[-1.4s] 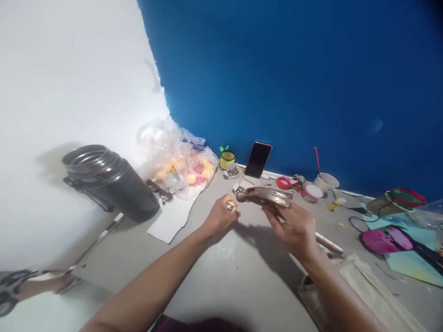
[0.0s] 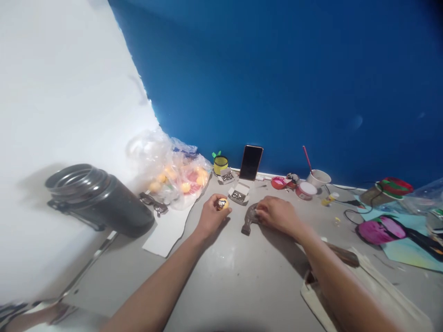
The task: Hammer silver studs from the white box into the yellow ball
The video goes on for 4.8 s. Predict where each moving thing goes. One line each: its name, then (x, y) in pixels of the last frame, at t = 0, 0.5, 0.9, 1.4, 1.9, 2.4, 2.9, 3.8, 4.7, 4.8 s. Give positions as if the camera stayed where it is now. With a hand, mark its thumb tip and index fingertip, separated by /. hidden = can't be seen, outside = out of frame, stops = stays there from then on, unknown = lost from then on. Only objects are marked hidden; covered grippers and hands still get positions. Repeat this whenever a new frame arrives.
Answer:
yellow studded ball: (223, 204) (221, 203) (221, 203) (224, 209) (229, 212) (230, 206) (228, 204) (231, 218) stops
silver stud: hidden hidden hidden (233, 209) (235, 212) (242, 209) (244, 208) (233, 217) stops
left hand: (231, 210)/(226, 202) (228, 208)/(225, 200) (229, 209)/(225, 200) (234, 212)/(227, 208) (238, 218)/(233, 213) (239, 211)/(234, 204) (237, 213)/(235, 200) (238, 216)/(231, 220) (235, 218)/(232, 221) (234, 218)/(232, 221)
right hand: (259, 210)/(259, 212) (237, 196)/(236, 199) (237, 195)/(237, 197) (235, 210)/(236, 210) (235, 213)/(237, 212) (246, 209)/(246, 210) (248, 207)/(249, 210) (233, 216)/(235, 217) stops

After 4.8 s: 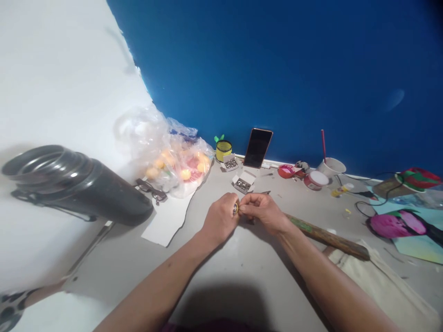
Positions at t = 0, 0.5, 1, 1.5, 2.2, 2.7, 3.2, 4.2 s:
claw hammer with wooden handle: (299, 226) (299, 226) (299, 226) (299, 226) (301, 224) (305, 210) (290, 201) (313, 232)
yellow studded ball: (236, 209) (236, 209) (237, 209) (238, 212) (229, 200) (226, 195) (230, 197) (229, 193)
left hand: (239, 208)/(236, 212) (238, 209)/(236, 212) (237, 209)/(236, 212) (239, 211)/(235, 216) (240, 205)/(236, 202) (234, 201)/(233, 194) (236, 203)/(235, 199) (233, 202)/(235, 187)
right hand: (238, 209)/(241, 209) (239, 209)/(242, 210) (239, 209)/(241, 210) (238, 212)/(243, 212) (266, 217)/(267, 205) (274, 199)/(278, 201) (260, 194)/(261, 191) (265, 220)/(269, 220)

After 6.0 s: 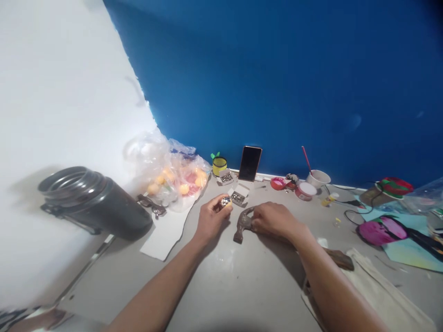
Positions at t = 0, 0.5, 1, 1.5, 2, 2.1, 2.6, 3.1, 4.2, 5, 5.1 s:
yellow studded ball: (226, 203) (220, 199) (221, 200) (221, 199) (219, 201) (220, 201) (218, 211) (216, 239) (218, 206) (236, 192) (233, 193)
silver stud: hidden hidden hidden hidden (232, 198) (232, 197) (242, 200) (253, 201) (254, 199) stops
silver stud: hidden hidden hidden hidden hidden hidden (220, 241) hidden (223, 219) hidden hidden
left hand: (233, 206)/(231, 198) (227, 202)/(224, 195) (229, 202)/(225, 195) (229, 204)/(224, 193) (229, 204)/(220, 196) (231, 207)/(221, 198) (227, 221)/(224, 219) (211, 247)/(216, 250) (221, 212)/(223, 215) (239, 198)/(240, 199) (240, 201)/(240, 197)
right hand: (257, 218)/(259, 220) (239, 196)/(237, 198) (238, 197)/(237, 199) (237, 197)/(236, 198) (239, 198)/(236, 199) (240, 198)/(236, 199) (244, 200)/(242, 202) (253, 198)/(255, 203) (253, 199)/(254, 202) (254, 198)/(255, 199) (254, 197)/(255, 198)

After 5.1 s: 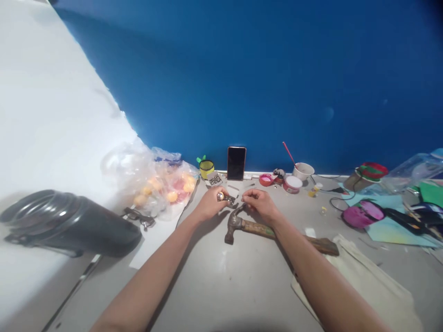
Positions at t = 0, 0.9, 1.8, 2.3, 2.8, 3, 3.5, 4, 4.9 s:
claw hammer with wooden handle: (277, 234) (277, 234) (277, 234) (277, 234) (277, 234) (277, 234) (277, 234) (278, 234) (269, 222)
yellow studded ball: (221, 196) (218, 212) (220, 214) (220, 214) (220, 213) (220, 214) (219, 214) (217, 210) (222, 222)
silver stud: (242, 197) (222, 212) (221, 215) (222, 216) (221, 215) (221, 215) (222, 213) hidden hidden
left hand: (229, 202)/(229, 199) (229, 214)/(224, 214) (229, 217)/(222, 219) (227, 218)/(221, 220) (224, 219)/(223, 219) (225, 220)/(224, 219) (228, 218)/(226, 218) (226, 217)/(223, 210) (227, 228)/(226, 228)
right hand: (242, 198)/(244, 198) (222, 214)/(226, 215) (220, 217)/(225, 218) (222, 217)/(225, 219) (224, 215)/(224, 217) (224, 215)/(223, 217) (226, 210)/(225, 212) (255, 232)/(258, 229) (259, 220)/(254, 223)

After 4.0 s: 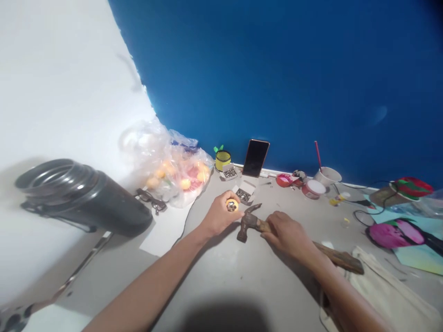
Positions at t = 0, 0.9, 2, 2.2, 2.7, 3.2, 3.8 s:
claw hammer with wooden handle: (296, 240) (296, 228) (299, 232) (307, 230) (311, 243) (306, 236) (300, 230)
yellow studded ball: (233, 205) (236, 218) (234, 219) (236, 217) (239, 212) (242, 216) (245, 224)
left hand: (242, 214)/(239, 206) (241, 226)/(240, 226) (245, 224)/(243, 226) (246, 225)/(244, 211) (247, 218)/(247, 205) (250, 219)/(250, 206) (255, 229)/(253, 201)
right hand: (267, 233)/(271, 231) (281, 223)/(275, 226) (276, 224)/(273, 224) (283, 218)/(280, 214) (273, 227)/(269, 222) (268, 226)/(266, 219) (250, 234)/(242, 218)

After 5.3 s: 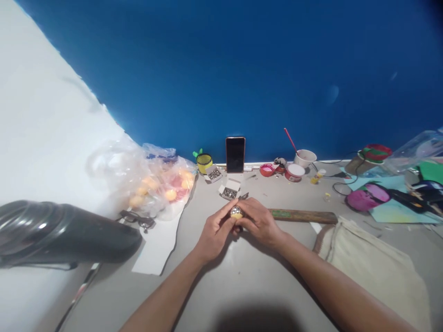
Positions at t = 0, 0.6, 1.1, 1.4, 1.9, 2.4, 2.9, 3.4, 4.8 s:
right hand: (235, 219)/(232, 215) (234, 220)/(232, 209) (233, 222)/(228, 213) (233, 223)/(227, 213) (232, 221)/(231, 212) (235, 224)/(228, 211) (235, 225)/(228, 211) (235, 218)/(230, 206) (245, 208)/(236, 216)

